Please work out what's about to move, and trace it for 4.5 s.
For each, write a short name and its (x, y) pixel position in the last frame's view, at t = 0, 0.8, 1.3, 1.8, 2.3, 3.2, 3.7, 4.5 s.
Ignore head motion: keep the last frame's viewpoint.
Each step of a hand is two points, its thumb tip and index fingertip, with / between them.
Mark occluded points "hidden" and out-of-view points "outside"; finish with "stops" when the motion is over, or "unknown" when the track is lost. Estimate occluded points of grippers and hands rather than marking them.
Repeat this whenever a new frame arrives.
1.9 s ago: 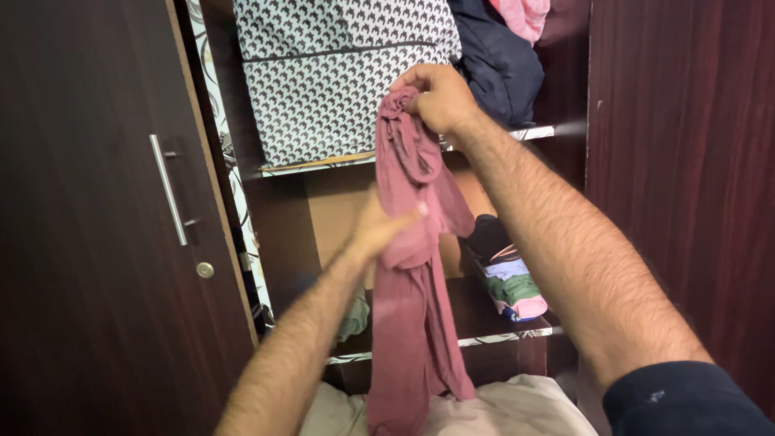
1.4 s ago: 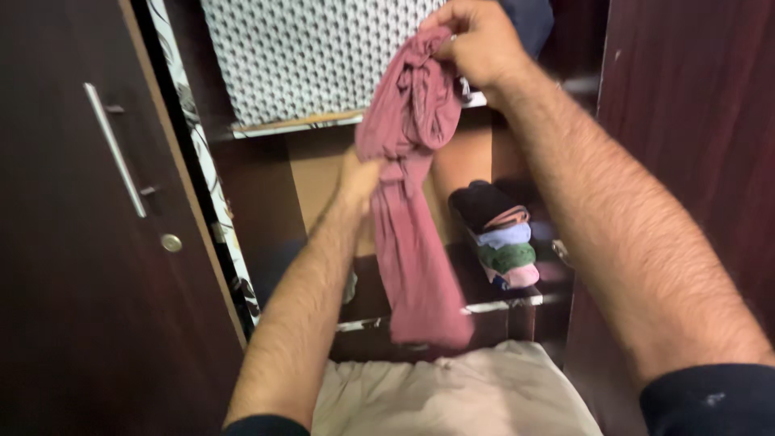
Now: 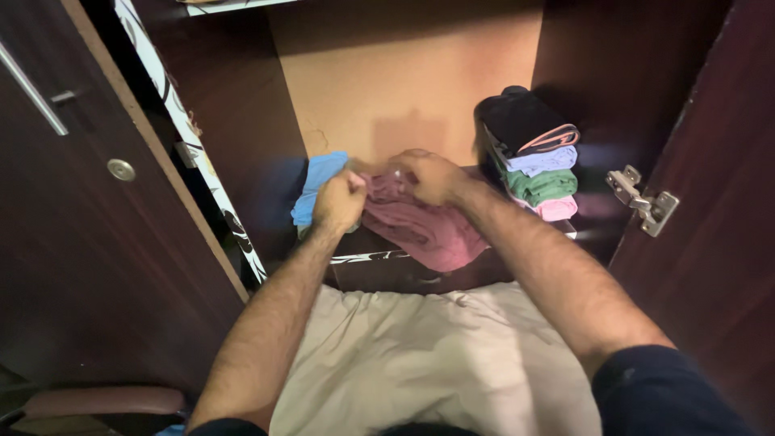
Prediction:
dusty pink garment: (424, 224) (428, 231) (429, 226) (425, 224) (418, 234) (64, 196) outside outside
left hand: (362, 190)/(364, 193) (411, 214)/(403, 197) (423, 216)/(406, 195) (403, 187)/(396, 183) (404, 190)/(403, 186) outside outside outside
right hand: (411, 185)/(391, 162) (436, 228)/(425, 218) (432, 211)/(436, 186) (436, 188)/(462, 179) (412, 182)/(406, 181) outside outside outside

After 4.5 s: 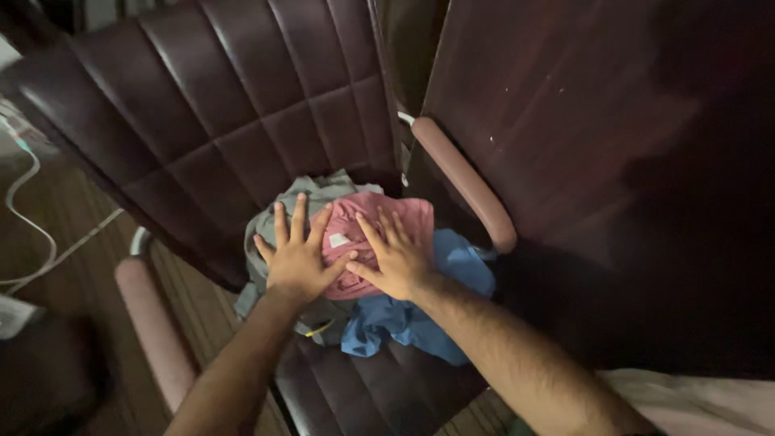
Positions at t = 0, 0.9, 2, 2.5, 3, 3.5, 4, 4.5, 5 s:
dusty pink garment: (369, 242) (457, 198) stops
left hand: (354, 261)/(329, 206) (368, 186)/(344, 131) unknown
right hand: (351, 267)/(362, 211) (371, 194)/(395, 145) unknown

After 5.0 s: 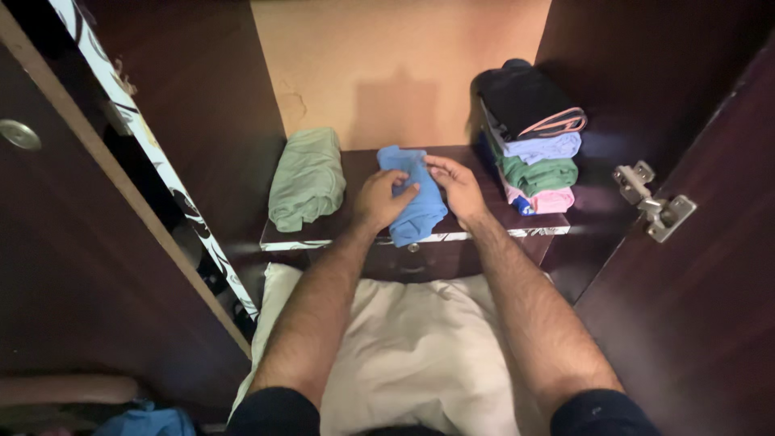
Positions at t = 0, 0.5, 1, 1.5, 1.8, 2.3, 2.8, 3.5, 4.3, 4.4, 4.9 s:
light blue boxer shorts: (414, 196) (406, 195) (399, 196) (412, 195) (422, 199) (421, 200) (415, 202) (422, 198) (396, 194) (374, 198) (342, 205)
left hand: (418, 188)/(406, 176) (398, 175)/(393, 180) (364, 183)/(360, 185) (421, 197)/(405, 181) (434, 225)/(411, 183) (390, 189)/(381, 165) (373, 197)/(380, 179) (395, 204)/(377, 186) (352, 152)/(358, 139) (334, 135)/(336, 128) (328, 186)/(319, 169)
right hand: (433, 171)/(423, 160) (434, 170)/(428, 158) (429, 209)/(424, 193) (415, 191)/(419, 175) (426, 194)/(436, 178) (426, 200)/(441, 179) (425, 208)/(440, 182) (416, 207)/(431, 180) (375, 199)/(391, 175) (351, 197)/(370, 174) (338, 205)/(346, 189)

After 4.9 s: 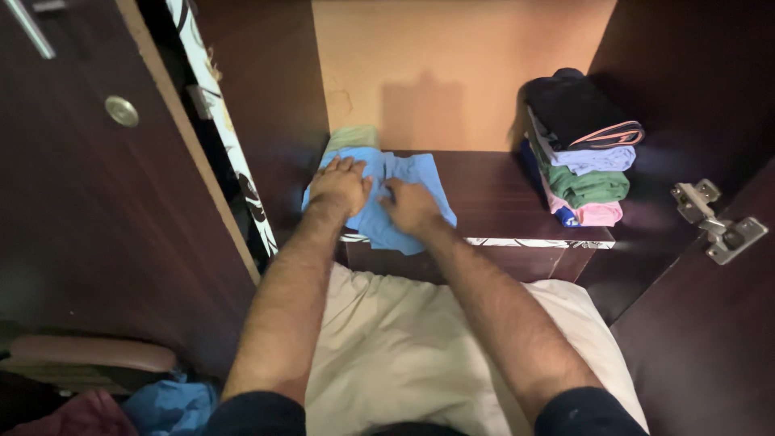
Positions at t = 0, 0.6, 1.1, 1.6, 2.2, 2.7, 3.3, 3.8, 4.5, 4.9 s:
light blue boxer shorts: (381, 200) (398, 193) (408, 193) (425, 191) (424, 194) (428, 194) (436, 194) (462, 208) (460, 203) (470, 203)
left hand: (369, 180)/(361, 163) (367, 180)/(359, 162) (365, 178)/(358, 158) (366, 179)/(357, 159) (364, 180)/(356, 161) (368, 176)/(357, 152) (350, 157)/(336, 130) (413, 183)/(435, 134) (430, 164)/(410, 165) (417, 193)/(407, 195)
right hand: (378, 199)/(386, 184) (481, 178)/(483, 166) (424, 184)/(430, 160) (472, 203)/(496, 181) (449, 205)/(455, 180) (472, 210)/(482, 181) (475, 209)/(485, 181) (440, 161)/(435, 151) (442, 159)/(435, 151) (420, 198)/(428, 177)

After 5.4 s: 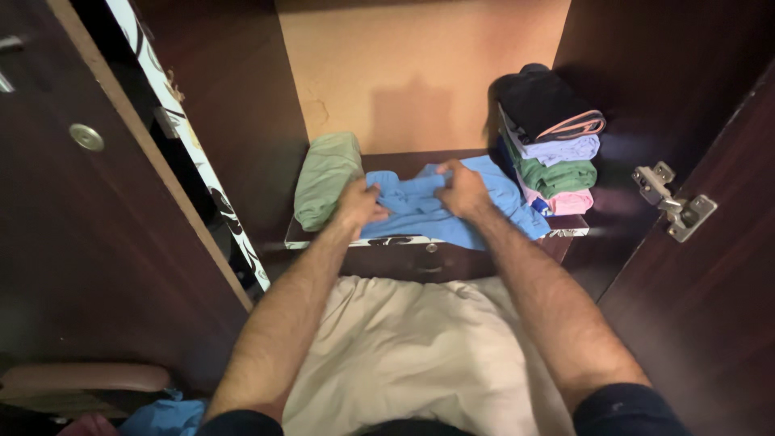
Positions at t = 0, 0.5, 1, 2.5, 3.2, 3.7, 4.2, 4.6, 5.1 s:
light blue boxer shorts: (436, 206) (434, 202) (419, 235) (425, 233) (429, 235) (431, 230) (438, 228) (431, 232) (432, 235)
left hand: (378, 182)/(385, 187) (364, 165)/(367, 159) (327, 176)/(326, 177) (400, 225)/(393, 215) (370, 240)/(386, 218) (386, 261)/(407, 218) (416, 261)/(417, 247) (390, 253)/(394, 252) (368, 253)/(372, 247)
right hand: (437, 192)/(441, 172) (444, 192)/(462, 161) (522, 189)/(521, 193) (435, 202)/(436, 197) (457, 229)/(461, 223) (491, 256)/(451, 206) (451, 248)/(440, 233) (464, 238)/(456, 234) (488, 224)/(491, 217)

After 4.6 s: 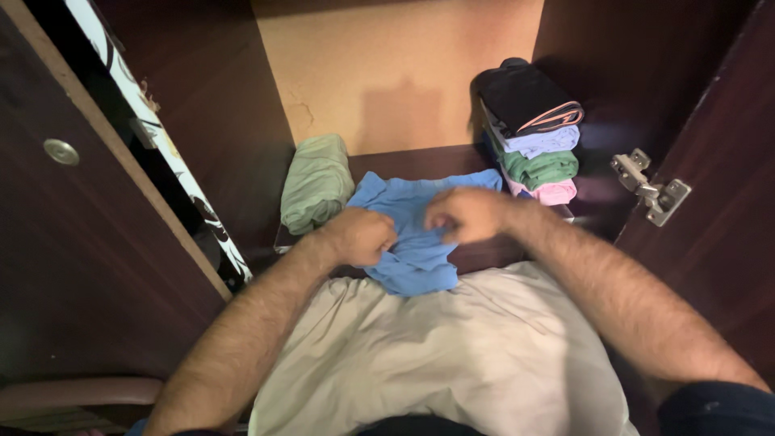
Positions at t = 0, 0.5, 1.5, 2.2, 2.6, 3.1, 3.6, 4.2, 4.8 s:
light blue boxer shorts: (414, 230) (416, 234) (421, 240) (422, 217) (419, 209) (418, 201) (418, 201) (415, 209) (420, 230)
left hand: (375, 253)/(379, 252) (354, 254)/(358, 248) (393, 205)/(383, 198) (388, 207)/(389, 192) (398, 206)/(391, 204) (390, 202)/(388, 190) (391, 217)/(390, 198) (396, 224)/(389, 208) (370, 178)/(372, 164)
right hand: (446, 235)/(438, 232) (470, 220)/(472, 214) (426, 202)/(434, 181) (440, 199)/(434, 181) (431, 194)/(431, 191) (430, 194)/(435, 175) (430, 212)/(437, 185) (423, 224)/(427, 199) (466, 177)/(447, 157)

